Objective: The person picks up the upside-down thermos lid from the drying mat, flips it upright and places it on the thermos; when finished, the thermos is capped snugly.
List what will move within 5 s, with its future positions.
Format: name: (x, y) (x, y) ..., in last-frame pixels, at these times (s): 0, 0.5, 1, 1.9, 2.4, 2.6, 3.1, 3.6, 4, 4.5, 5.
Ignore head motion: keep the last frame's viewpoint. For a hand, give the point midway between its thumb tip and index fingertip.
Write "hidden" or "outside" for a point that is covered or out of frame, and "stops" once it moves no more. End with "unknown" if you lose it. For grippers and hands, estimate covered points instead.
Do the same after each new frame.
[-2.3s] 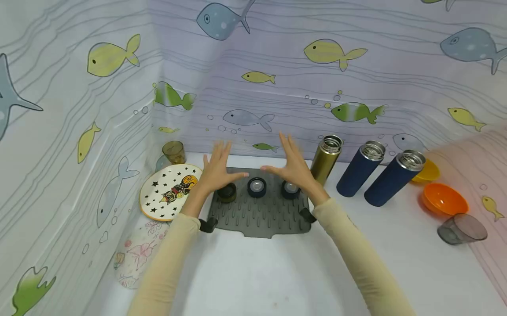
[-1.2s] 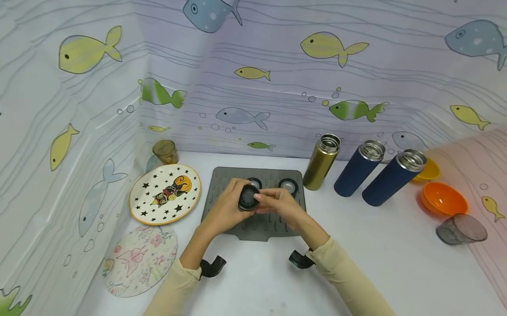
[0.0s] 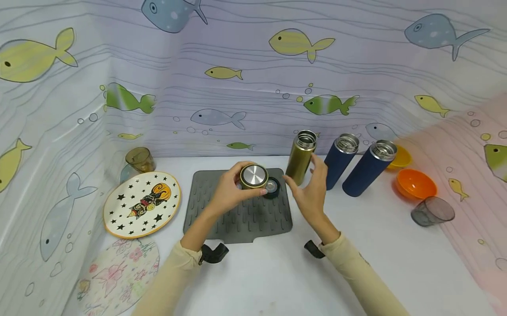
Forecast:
gold thermos lid: (253, 176) (285, 153) (323, 167) (328, 169) stops
gold thermos: (300, 159) (305, 165) (314, 193) stops
left hand: (256, 178) (287, 153) (323, 167) (324, 166) (328, 168) (324, 164) (327, 167) (326, 167) (326, 168) (326, 165) (326, 170)
right hand: (291, 165) (301, 153) (312, 180) stops

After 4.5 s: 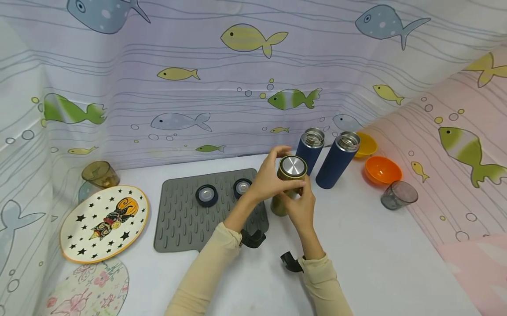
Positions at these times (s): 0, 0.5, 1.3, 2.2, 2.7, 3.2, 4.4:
gold thermos lid: (292, 169) (292, 169) (292, 168) (280, 133) stops
blue lid with dark top: (207, 196) (207, 196) (207, 196) (207, 196) (206, 195) (225, 203) (245, 199)
gold thermos: (284, 192) (284, 192) (284, 192) (275, 157) stops
left hand: (291, 163) (293, 167) (291, 165) (202, 187) (201, 197) (221, 206) (246, 199)
right hand: (281, 180) (282, 181) (282, 180) (270, 143) (264, 162) (233, 199) (257, 197)

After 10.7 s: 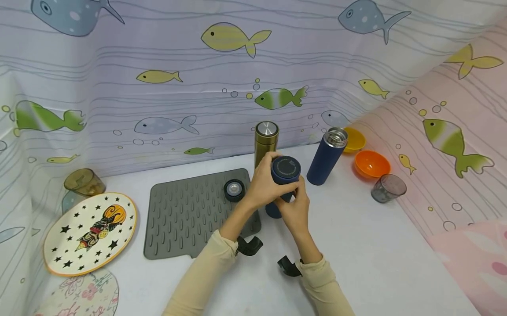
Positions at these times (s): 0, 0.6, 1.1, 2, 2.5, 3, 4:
blue lid with dark top: (285, 170) (284, 171) (282, 171) (303, 130) stops
blue lid with steel top: (234, 190) (234, 190) (234, 190) (232, 188) (239, 195) (247, 199) (250, 178)
navy blue thermos: (279, 195) (278, 195) (276, 195) (294, 154) stops
left hand: (286, 169) (286, 169) (285, 172) (229, 185) (238, 197) (235, 199) (249, 180)
right hand: (275, 183) (274, 183) (272, 183) (295, 143) (252, 191) (246, 206) (324, 155)

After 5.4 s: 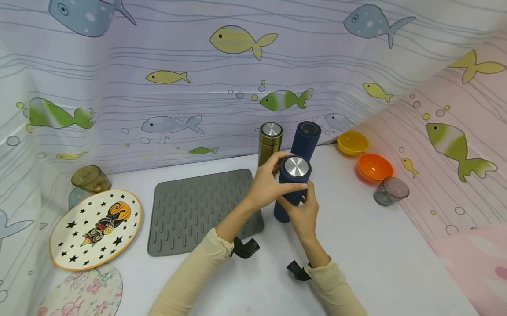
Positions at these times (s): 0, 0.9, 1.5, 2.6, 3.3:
left hand: (294, 171) (292, 169) (290, 168) (289, 171) (294, 181)

